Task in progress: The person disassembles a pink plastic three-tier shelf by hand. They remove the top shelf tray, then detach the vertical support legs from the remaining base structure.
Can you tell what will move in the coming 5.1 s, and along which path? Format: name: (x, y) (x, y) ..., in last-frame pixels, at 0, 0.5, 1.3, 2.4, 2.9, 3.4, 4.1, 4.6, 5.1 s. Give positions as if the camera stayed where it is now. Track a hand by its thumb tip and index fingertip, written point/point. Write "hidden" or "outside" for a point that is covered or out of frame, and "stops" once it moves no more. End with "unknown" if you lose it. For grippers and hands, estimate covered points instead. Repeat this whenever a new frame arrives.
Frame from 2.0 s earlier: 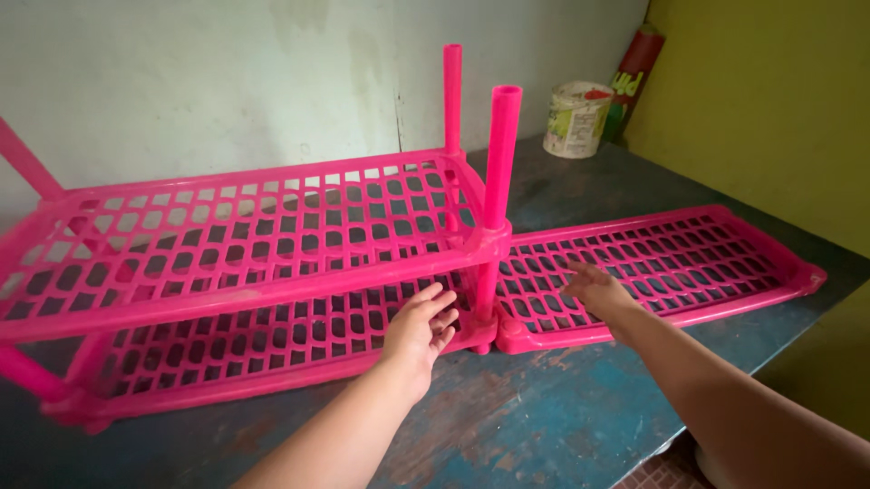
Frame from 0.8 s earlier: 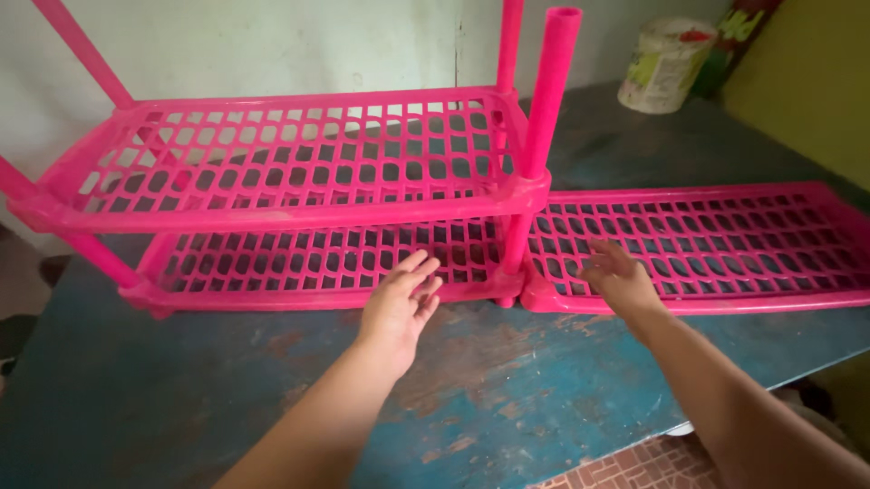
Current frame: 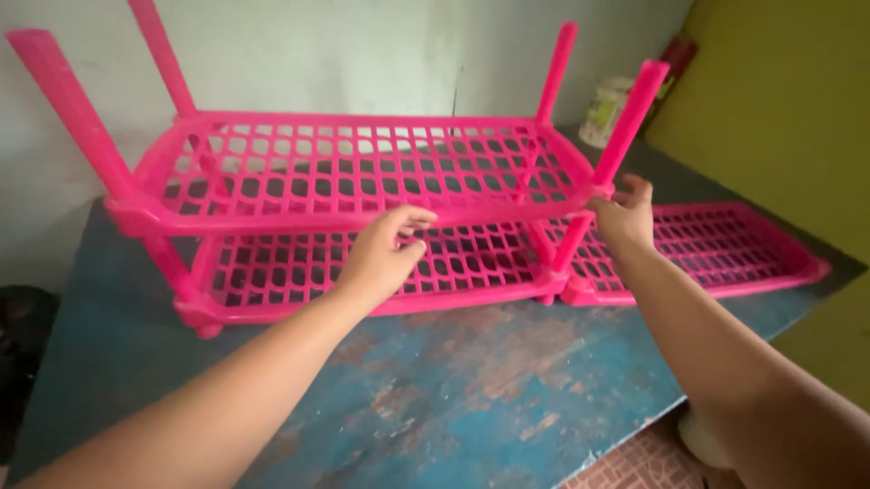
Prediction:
pink plastic tube leg: (628, 125) (628, 125) (628, 150) (630, 150) (616, 148) stops
pink plastic shelf rack: (364, 171) (375, 179) (349, 191) (347, 189) (331, 191) (331, 192) (323, 197) stops
left hand: (421, 244)/(430, 217) (425, 265)/(439, 224) (496, 256)/(504, 198) (499, 252)/(526, 202) (506, 267)/(517, 203) (511, 252)/(520, 203) (560, 258)/(551, 197) stops
right hand: (590, 204)/(623, 177) (599, 195)/(614, 178) (598, 184)/(610, 178) (601, 133)/(605, 162) (581, 137)/(591, 169) (583, 148)/(591, 170) (573, 152)/(591, 174) (583, 119)/(589, 158) (576, 146)/(590, 158)

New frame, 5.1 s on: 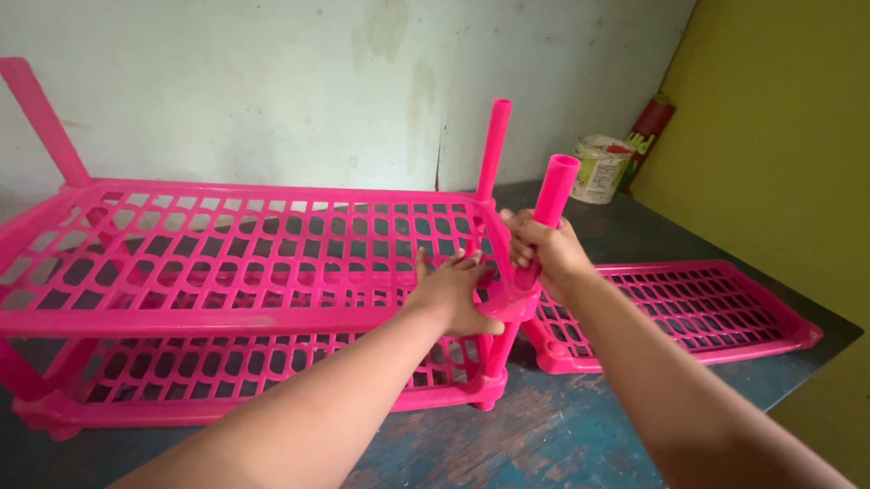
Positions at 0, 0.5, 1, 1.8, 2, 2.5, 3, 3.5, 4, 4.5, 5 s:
right hand: (506, 218)/(522, 231) (519, 191)/(526, 226) (508, 210)/(532, 234) (508, 217)/(517, 227) (506, 209)/(515, 237) (503, 222)/(529, 240) (508, 210)/(516, 237) (500, 220)/(520, 238) (512, 205)/(514, 238) (501, 223)/(512, 241) (505, 213)/(521, 240)

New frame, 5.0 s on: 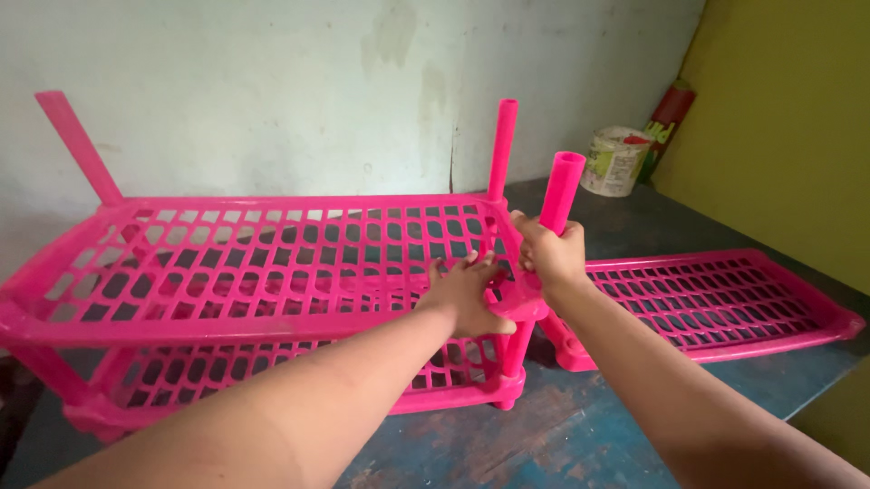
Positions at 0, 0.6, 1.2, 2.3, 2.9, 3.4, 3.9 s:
right hand: (516, 212)/(533, 239) (519, 216)/(531, 233) (513, 239)/(535, 227) (491, 232)/(533, 225) (514, 235)/(525, 244) (506, 222)/(540, 227) (516, 226)/(523, 238)

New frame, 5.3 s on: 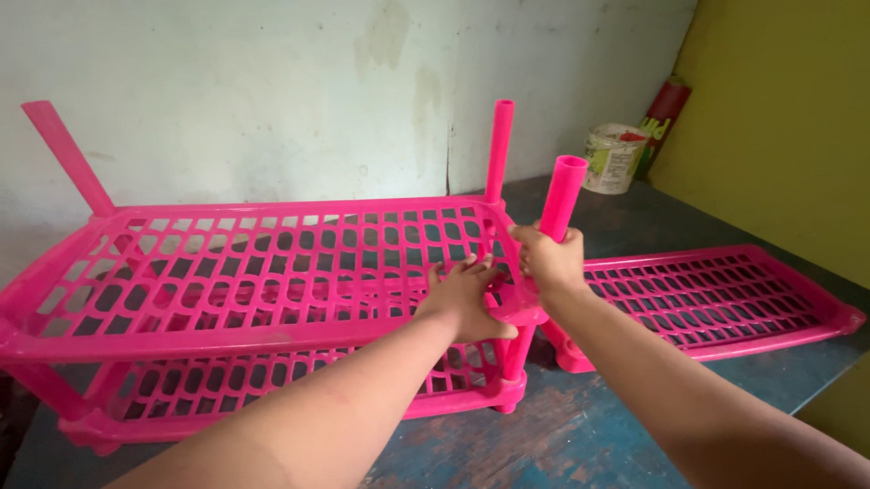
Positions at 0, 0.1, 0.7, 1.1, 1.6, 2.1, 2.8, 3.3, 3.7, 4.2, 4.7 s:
pink plastic tube leg: (553, 220) (555, 220) (551, 217) (549, 212) (669, 49) (587, 180) (569, 301) (534, 369) (531, 401) stops
left hand: (514, 342)/(498, 269) (513, 342)/(497, 271) (511, 343)/(495, 269) (509, 342)/(497, 268) (505, 334)/(491, 265) (505, 340)/(488, 269) (505, 344)/(491, 271) (507, 345)/(491, 271) (508, 345)/(492, 272) (508, 345)/(499, 271) (511, 268)/(497, 256)
right hand: (513, 229)/(532, 240) (514, 232)/(536, 241) (515, 247)/(547, 248) (507, 223)/(533, 241) (612, 40)/(631, 94) (541, 170)/(570, 202) (570, 313)/(560, 298) (550, 400)/(555, 378) (568, 358)/(568, 345) (546, 248)/(547, 230) (506, 200)/(521, 177)

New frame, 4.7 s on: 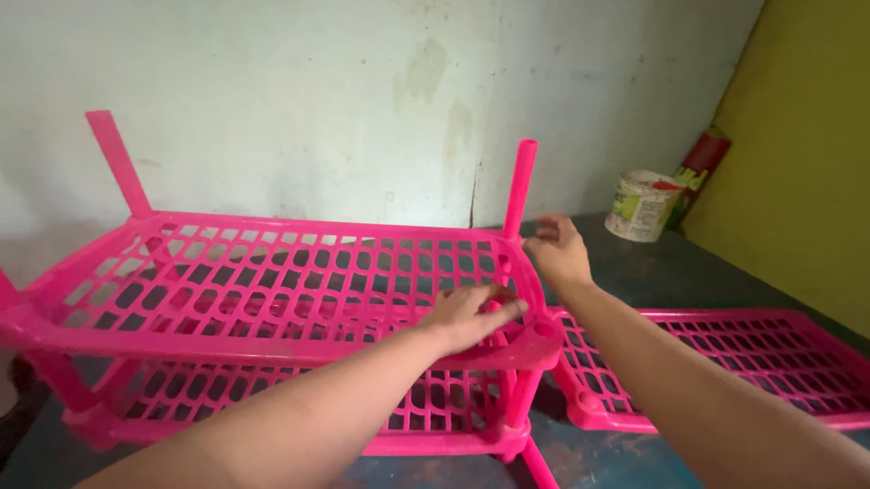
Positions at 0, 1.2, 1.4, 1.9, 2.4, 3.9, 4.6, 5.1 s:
pink plastic shelf rack: (299, 287) (327, 278) stops
left hand: (524, 311)/(512, 296) (479, 300)/(473, 268) (479, 303)/(473, 270) (489, 317)/(481, 268) (485, 314)/(483, 266) (490, 302)/(459, 242) stops
right hand: (526, 241)/(544, 219) (501, 204)/(513, 197) (501, 206)/(513, 201) (491, 183)/(499, 194) (490, 184)/(503, 199) (492, 191)/(506, 203) (488, 186)/(506, 200) (489, 183)/(506, 193)

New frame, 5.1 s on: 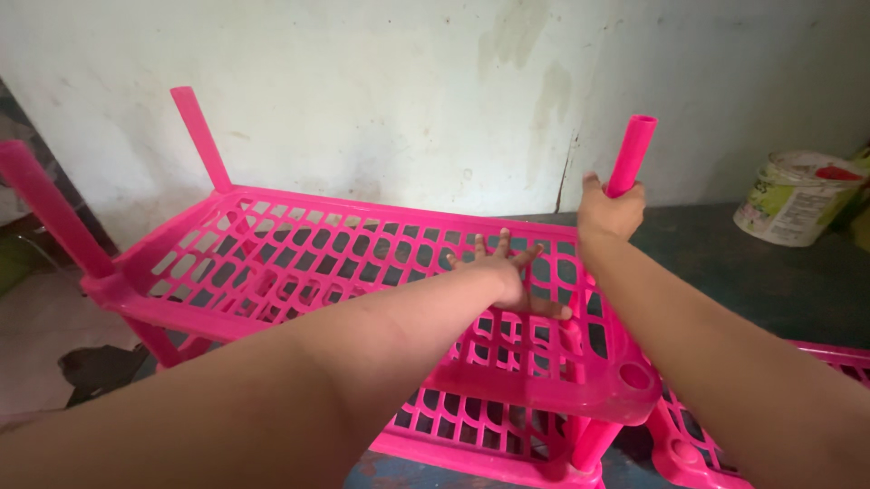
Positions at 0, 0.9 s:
right hand: (590, 173)/(611, 185) (590, 177)/(598, 199)

